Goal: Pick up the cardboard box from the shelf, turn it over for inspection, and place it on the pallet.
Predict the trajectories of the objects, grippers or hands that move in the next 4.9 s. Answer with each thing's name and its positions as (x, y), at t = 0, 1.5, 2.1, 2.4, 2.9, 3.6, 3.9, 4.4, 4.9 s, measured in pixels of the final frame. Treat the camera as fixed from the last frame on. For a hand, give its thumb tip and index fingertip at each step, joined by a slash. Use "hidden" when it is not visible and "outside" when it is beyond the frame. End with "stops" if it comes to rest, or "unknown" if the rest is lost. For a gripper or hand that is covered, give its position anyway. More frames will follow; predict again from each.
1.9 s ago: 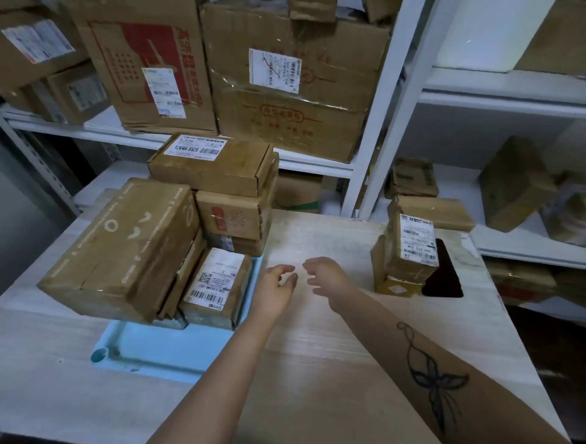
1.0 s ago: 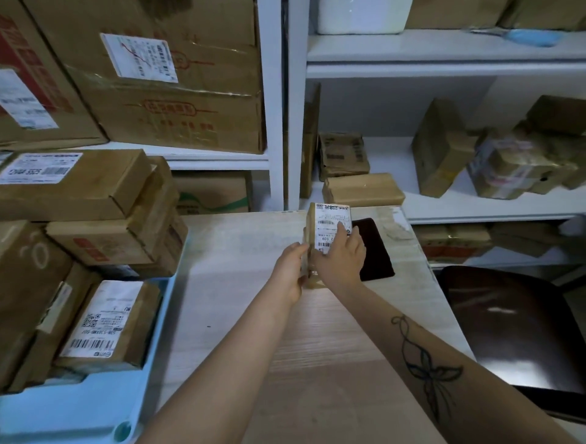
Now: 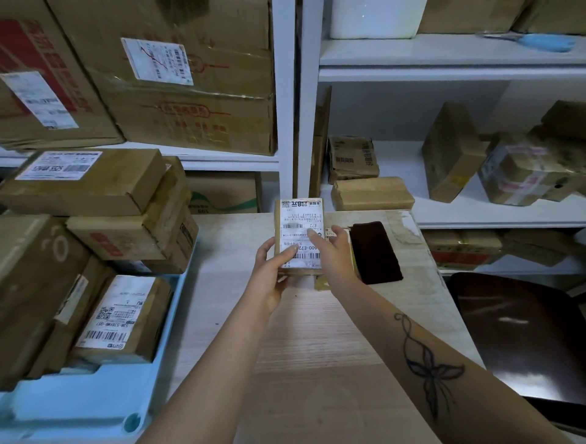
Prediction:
small brown cardboard box with white label: (300, 236) (185, 267) (188, 270) (200, 276) (193, 289) (167, 287) (150, 293) (132, 298) (114, 294)
left hand: (298, 247)/(282, 237) (163, 265)/(178, 265) (134, 267)/(188, 279) (146, 266)/(177, 283) (147, 267)/(162, 263) (116, 279)/(166, 286) (90, 286)/(156, 296) (84, 298)/(100, 300) (90, 309)/(124, 314)
right hand: (309, 232)/(328, 225) (174, 271)/(197, 257) (185, 245)/(171, 255) (183, 259)/(211, 242) (183, 259)/(221, 248) (177, 254)/(168, 267) (168, 262)/(161, 268) (118, 303)/(133, 301) (93, 312)/(122, 293)

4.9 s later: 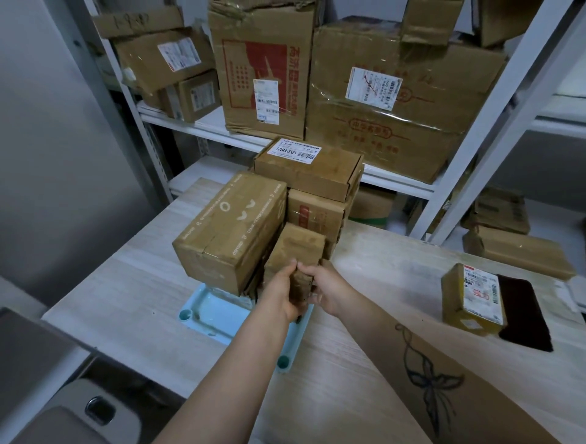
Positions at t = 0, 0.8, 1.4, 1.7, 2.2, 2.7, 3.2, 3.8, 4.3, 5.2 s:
small yellow cardboard box: (473, 298) (473, 298) (473, 298) (473, 298) (473, 298) (477, 297) (481, 291) (478, 292) (449, 284) (433, 285)
left hand: (301, 259)/(315, 274) (280, 266)/(278, 263) (372, 264)/(377, 265) (425, 280)/(435, 283) (474, 300)/(488, 302) (493, 306)/(484, 299) (511, 308)/(463, 289) (516, 316)/(459, 292) (447, 319)/(419, 267) (428, 274)/(419, 278)
right hand: (293, 263)/(303, 257) (303, 265)/(316, 259) (386, 266)/(388, 269) (431, 284)/(427, 286) (475, 301)/(471, 301) (497, 310)/(508, 315) (509, 298)/(512, 308) (493, 299)/(501, 308) (482, 283)/(486, 290) (468, 270)/(455, 259)

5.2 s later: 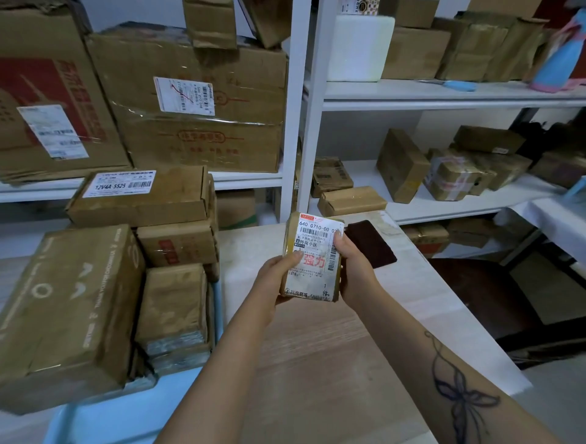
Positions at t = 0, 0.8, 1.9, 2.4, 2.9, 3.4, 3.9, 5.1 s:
small yellow cardboard box: (313, 257) (303, 249) (301, 251) (297, 231) (298, 236) (295, 221) (289, 224) (283, 229)
left hand: (306, 251)/(301, 257) (278, 234)/(267, 239) (271, 223)/(272, 234) (279, 233)/(273, 224) (276, 218)/(282, 225) (277, 235)/(274, 218) (309, 224)/(246, 207) (246, 229)/(273, 228)
right hand: (331, 234)/(319, 229) (314, 235)/(329, 216) (302, 262)/(320, 213) (314, 219)/(316, 199) (323, 209)/(313, 209) (309, 221)/(305, 220) (296, 245)/(310, 207) (301, 218)/(288, 212)

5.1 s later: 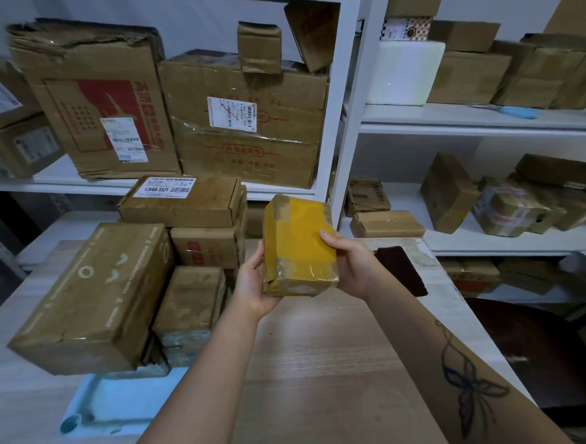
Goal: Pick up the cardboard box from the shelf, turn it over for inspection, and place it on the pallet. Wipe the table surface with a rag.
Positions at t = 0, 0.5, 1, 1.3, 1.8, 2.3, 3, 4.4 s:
small yellow cardboard box: (299, 245) (257, 256) (220, 261) (196, 256) (190, 257) (179, 279) stops
dark brown rag: (403, 270) (403, 270) (403, 270) (403, 270) (403, 270) (403, 270) (403, 270) (379, 270)
left hand: (264, 241)/(291, 243) (236, 234)/(237, 237) (195, 262)/(191, 246) (183, 269)/(181, 255) (187, 270)/(178, 253) (263, 253)/(265, 238) (318, 287)/(317, 278) (359, 282)/(347, 268)
right hand: (315, 237)/(307, 229) (263, 244)/(273, 232) (222, 257)/(222, 246) (198, 265)/(197, 254) (193, 262)/(196, 258) (261, 257)/(246, 255) (334, 284)/(331, 283) (383, 292)/(372, 278)

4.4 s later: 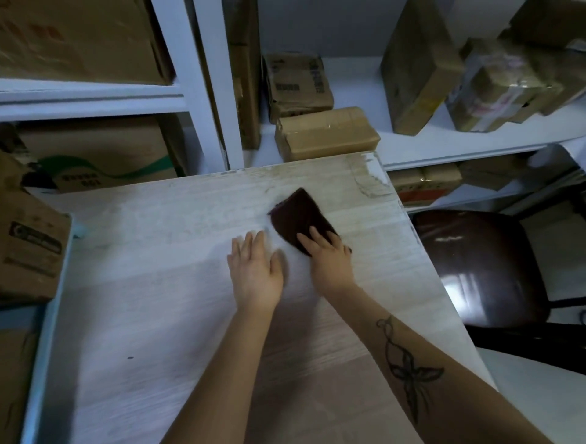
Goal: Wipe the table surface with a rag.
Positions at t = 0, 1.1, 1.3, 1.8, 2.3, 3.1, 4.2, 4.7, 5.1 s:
dark brown rag: (305, 222) (174, 318) (237, 259) (162, 308) (193, 361) (137, 405) (300, 397) outside outside
left hand: (272, 250)/(255, 227) (111, 320)/(100, 294) (100, 338)/(90, 308) (87, 376)/(86, 334) (153, 369)/(156, 327) (100, 431)/(107, 380) outside outside outside
right hand: (311, 253)/(298, 230) (165, 345)/(147, 320) (232, 262)/(234, 238) (174, 316)/(153, 290) (180, 387)/(168, 349) (146, 424)/(122, 385) (312, 408)/(300, 360) outside outside/(184, 434)

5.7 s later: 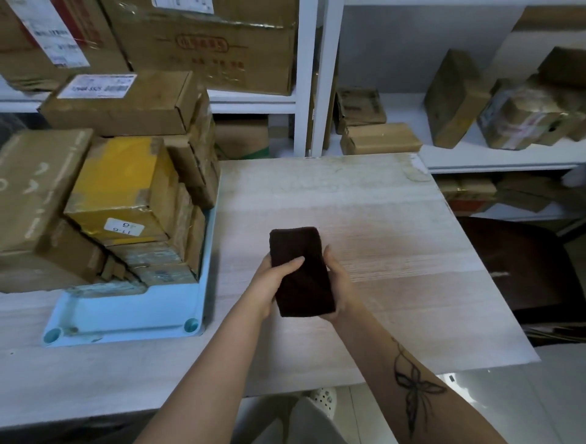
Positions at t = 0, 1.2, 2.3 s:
dark brown rag: (301, 272) (243, 285) (161, 304)
left hand: (306, 259)/(299, 247) (240, 288)/(213, 257) (136, 324)/(128, 328)
right hand: (313, 248)/(283, 254) (239, 287)/(237, 268) (172, 304)/(186, 277)

